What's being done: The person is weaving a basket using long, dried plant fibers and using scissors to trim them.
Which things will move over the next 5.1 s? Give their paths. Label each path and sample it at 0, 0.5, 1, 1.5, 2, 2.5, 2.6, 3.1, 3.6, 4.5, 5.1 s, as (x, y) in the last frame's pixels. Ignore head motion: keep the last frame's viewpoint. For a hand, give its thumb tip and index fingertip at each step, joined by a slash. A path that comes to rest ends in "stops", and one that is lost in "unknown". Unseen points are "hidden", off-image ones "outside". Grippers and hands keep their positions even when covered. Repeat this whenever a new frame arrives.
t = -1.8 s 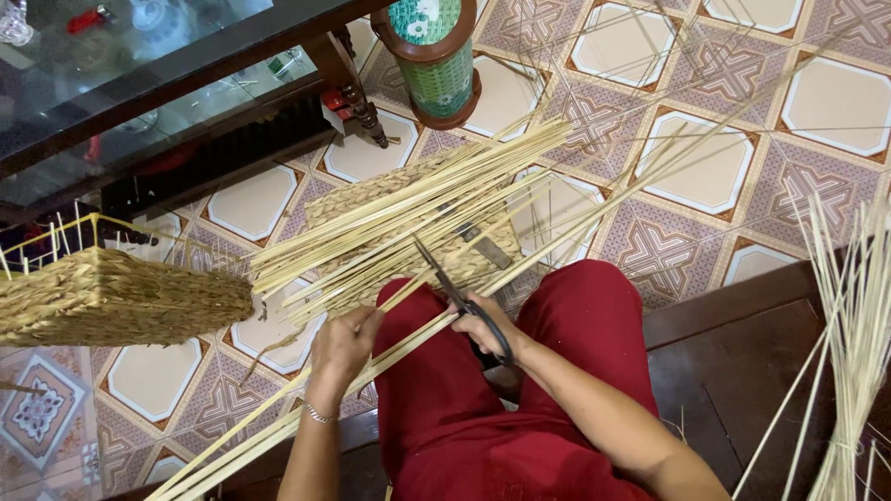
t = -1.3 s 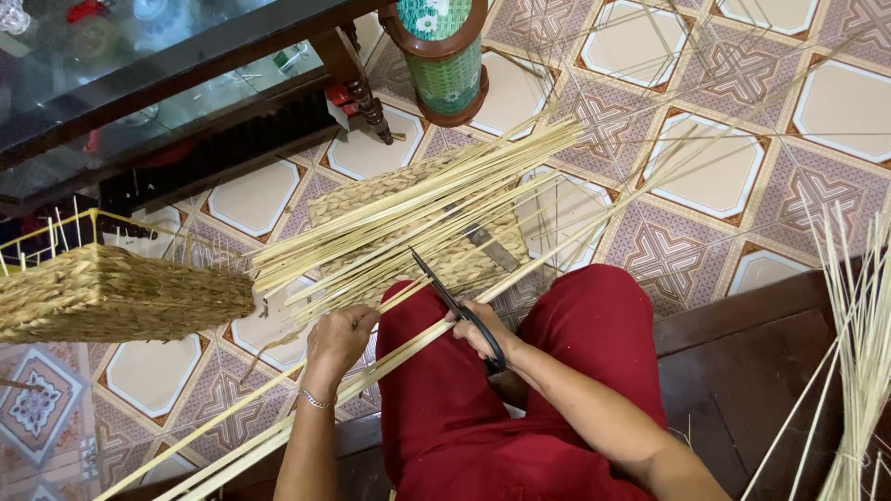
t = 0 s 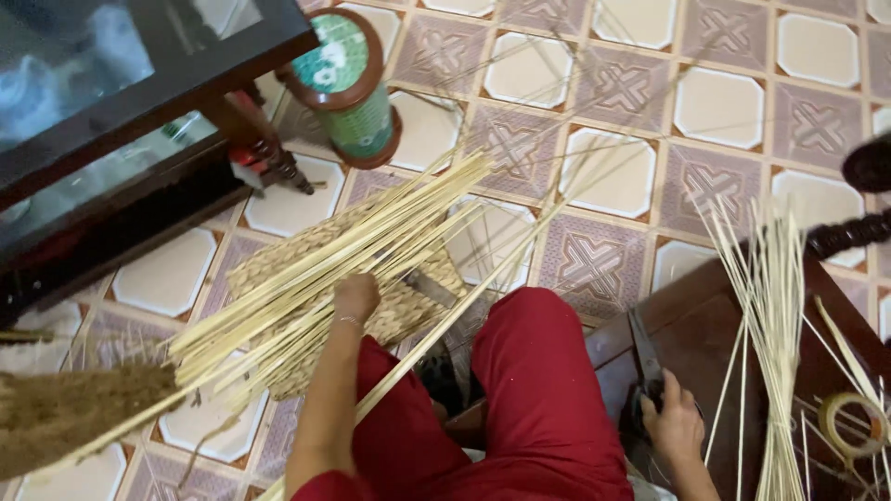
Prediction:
black-handled scissors: (650, 376) (630, 410) hidden hidden hidden hidden hidden hidden hidden (648, 391) (640, 380)
small bunch of shorter pale strips: (223, 370) (202, 408) (161, 476) (384, 301) (432, 291) (390, 177) (384, 170) (344, 124) (313, 187) (297, 395) (307, 413)
left hand: (370, 291)/(369, 292) (298, 354)/(301, 343) (288, 378)/(279, 356) (488, 279)/(491, 267) (510, 278)/(507, 260) (411, 137)/(416, 120) (351, 87)/(363, 85) (328, 150)/(327, 100) (303, 226)/(318, 206) (404, 316)/(402, 331) (371, 342)/(376, 349)
right hand: (646, 403)/(670, 371) (601, 303)/(603, 291) (645, 199)/(630, 196) (541, 256)/(538, 249) (548, 257)/(542, 249) (492, 266)/(489, 225) (441, 284)/(440, 216) (351, 272)/(339, 260) (360, 292)/(366, 288) (647, 388)/(660, 379) (645, 414)/(663, 389)

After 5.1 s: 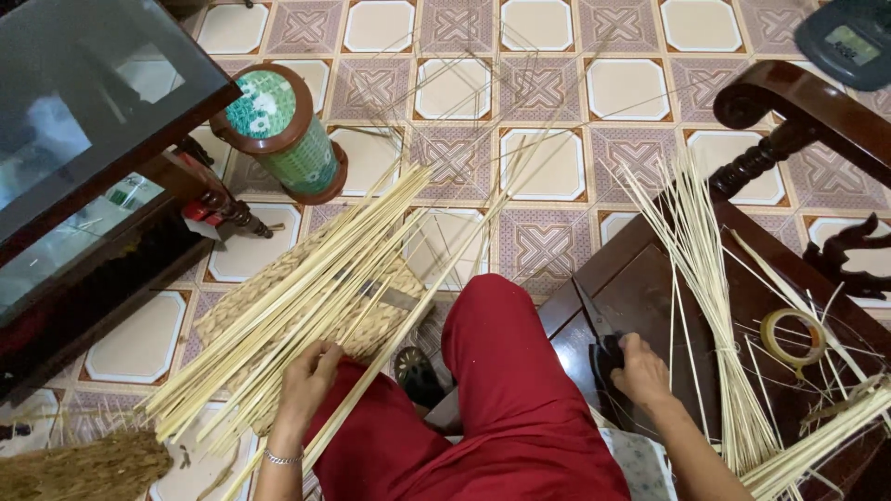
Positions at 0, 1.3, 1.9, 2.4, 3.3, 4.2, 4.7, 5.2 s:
black-handled scissors: (603, 338) (293, 406) (261, 411) (257, 411) (319, 377) (595, 318) (597, 327) (550, 324)
small bunch of shorter pale strips: (285, 424) outside outside outside outside (292, 374) (287, 379) (274, 374)
left hand: (337, 347)/(345, 354) (277, 447)/(274, 446) (256, 459)/(247, 457) (252, 457)/(246, 460) (258, 395)/(248, 403) (392, 313)/(388, 321) (394, 298)/(383, 304) (371, 296)/(369, 300)
right hand: (616, 370)/(628, 343) (385, 359)/(376, 353) (338, 360)/(348, 379) (330, 362)/(346, 397) (387, 345)/(388, 367) (616, 354)/(637, 321) (613, 357)/(634, 333) (560, 307)/(560, 297)

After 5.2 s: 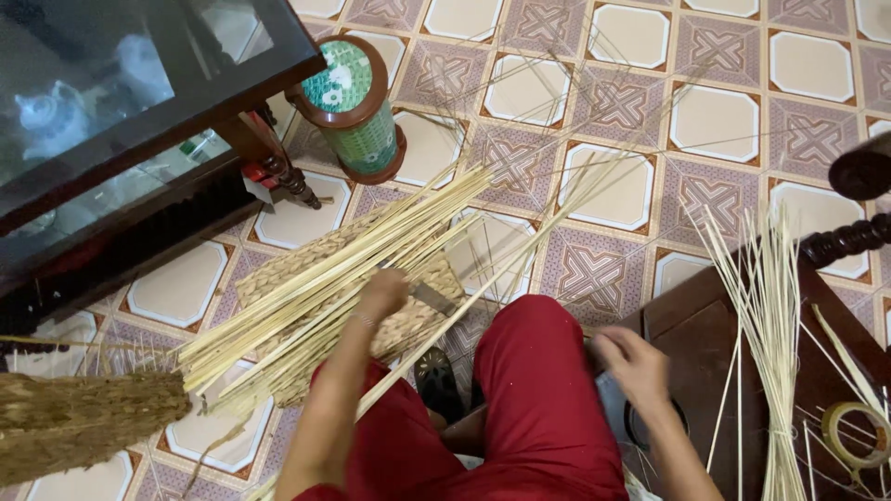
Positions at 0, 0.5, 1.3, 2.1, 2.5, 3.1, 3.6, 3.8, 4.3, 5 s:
small bunch of shorter pale strips: (299, 348) (249, 380) (239, 209) (228, 215) (249, 206) (321, 278) (322, 289) (322, 286) (322, 293) hidden
bunch of long pale strips: (440, 330) (440, 330) (440, 330) (440, 330) (440, 330) (440, 330) (440, 330) (414, 330) (416, 320) (409, 308)
single thin pale strip: hidden (587, 200) (348, 175) (343, 184) (486, 199) (589, 175) hidden hidden hidden hidden
left hand: (405, 288)/(402, 291) (359, 341)/(354, 334) (188, 77)/(248, 116) (270, 220)/(279, 204) (334, 271)/(341, 269) (332, 270)/(330, 265) (339, 280)/(337, 282) (344, 282)/(342, 282) (338, 303)/(343, 298) (361, 317)/(356, 321)
right hand: (601, 339)/(603, 328) (588, 201)/(574, 191) (345, 175)/(331, 168) (343, 225)/(341, 215) (456, 209)/(453, 206) (584, 165)/(585, 163) (507, 241)/(521, 243) (496, 249)/(518, 249) (499, 247)/(505, 254) (529, 192)/(532, 196)

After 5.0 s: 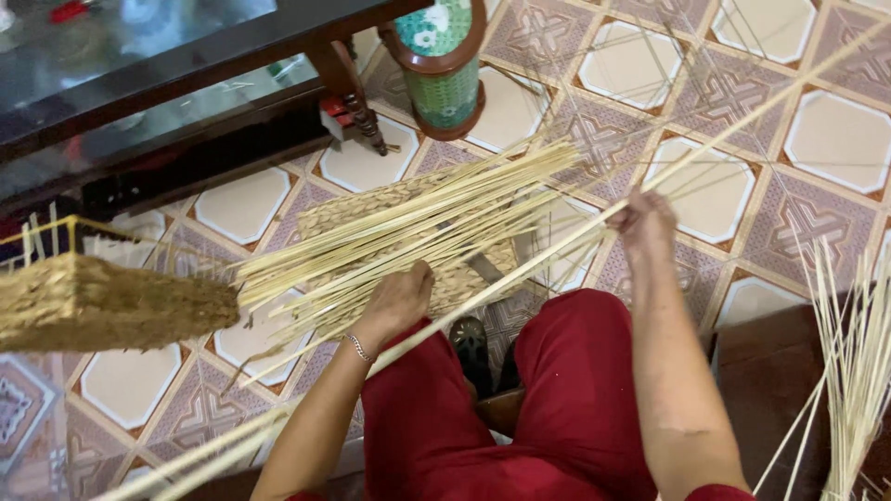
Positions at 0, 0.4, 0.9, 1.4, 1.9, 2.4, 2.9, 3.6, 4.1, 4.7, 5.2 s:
bunch of long pale strips: (501, 285) (457, 311) (470, 277) (471, 274) (460, 281) (473, 283) (496, 271) (522, 252) (616, 255) (629, 260) (607, 262)
left hand: (432, 278)/(425, 280) (419, 303)/(417, 305) (453, 259)/(451, 266) (443, 265)/(444, 256) (439, 276)/(440, 268) (459, 283)/(465, 270) (431, 309)/(397, 307) (287, 305)/(272, 305) (450, 307)/(443, 279) (539, 297)/(531, 293) (522, 285)/(518, 286)
right hand: (634, 189)/(636, 193) (700, 174)/(691, 176) (552, 234)/(547, 225) (631, 198)/(630, 187) (652, 193)/(649, 180) (639, 203)/(623, 202) (654, 198)/(647, 198) (617, 209)/(610, 207) (494, 278)/(482, 278) (442, 338)/(441, 328) (611, 371)/(608, 360)

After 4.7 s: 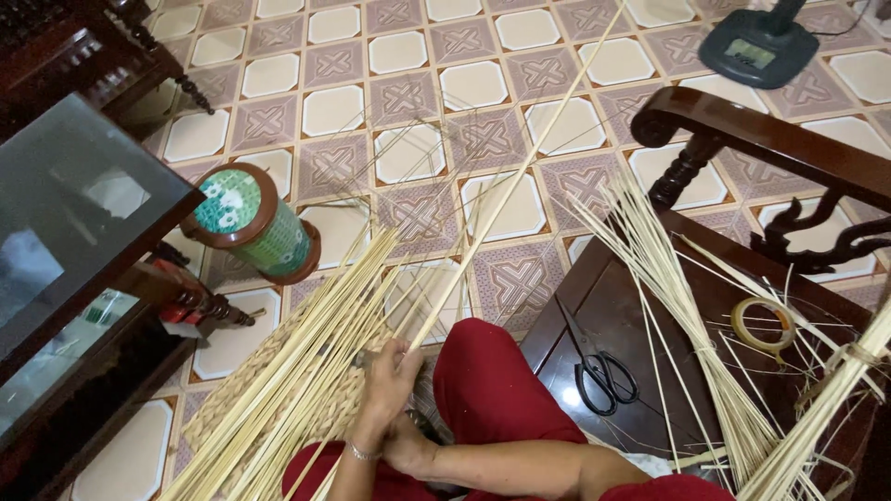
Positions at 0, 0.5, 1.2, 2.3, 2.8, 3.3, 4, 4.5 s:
black-handled scissors: (589, 355) (589, 355) (594, 349) (410, 391) (404, 397) (403, 396) (418, 415) (415, 419)
bunch of long pale strips: (457, 281) (433, 294) (386, 330) (373, 393) (370, 401) (371, 407) (377, 419) (380, 425)
left hand: (415, 350)/(411, 351) (394, 350)/(395, 352) (360, 369)/(357, 371) (363, 418)/(359, 419) (358, 427)/(359, 430) (360, 432)/(360, 432) (365, 439)/(367, 439) (375, 441)/(375, 442)
right hand: (362, 440)/(357, 431) (512, 371)/(506, 364) (611, 361)/(625, 332) (434, 397)/(419, 386) (427, 397)/(410, 398) (421, 411)/(413, 405) (435, 439)/(423, 424) (414, 436)/(419, 430)

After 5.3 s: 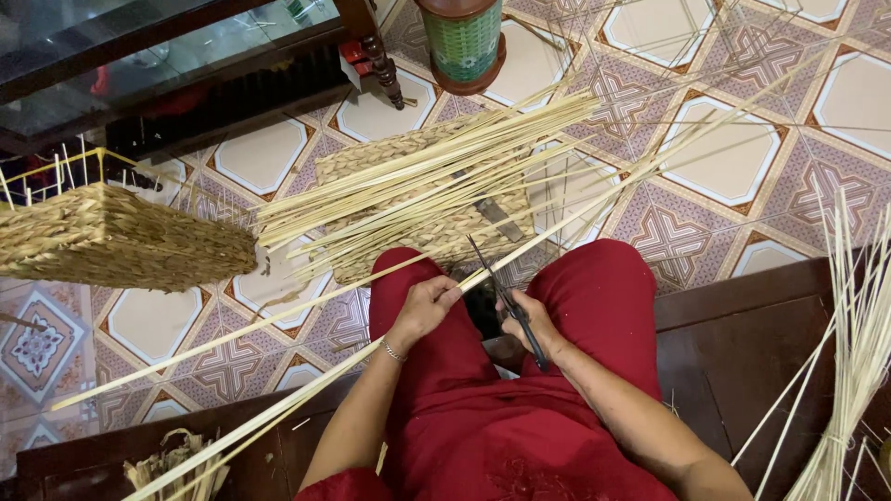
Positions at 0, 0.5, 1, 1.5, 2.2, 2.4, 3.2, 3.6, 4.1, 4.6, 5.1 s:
black-handled scissors: (508, 302) (507, 300) (506, 305) (507, 304) (508, 301) (507, 303) (509, 296) (566, 276) (731, 360) (718, 373) (747, 368)
bunch of long pale strips: (466, 285) (465, 290) (464, 291) (466, 287) (470, 293) (468, 295) (463, 285) (348, 361) (353, 341) (332, 270) (379, 225)
left hand: (458, 292)/(458, 293) (461, 297)/(457, 299) (456, 296)/(457, 298) (453, 290)/(456, 301) (465, 303)/(464, 304) (462, 302)/(463, 305) (456, 287)/(457, 301) (460, 275)/(452, 279) (447, 258)/(431, 254) (402, 237)/(401, 238) (401, 214)/(396, 219)
right hand: (503, 325)/(499, 308) (499, 316)/(494, 303) (501, 326)/(499, 314) (502, 325)/(497, 310) (497, 320)/(495, 308) (497, 325)/(498, 312) (502, 317)/(498, 308) (553, 295)/(558, 280) (714, 373)/(760, 355) (714, 381)/(738, 378) (648, 235)/(646, 237)

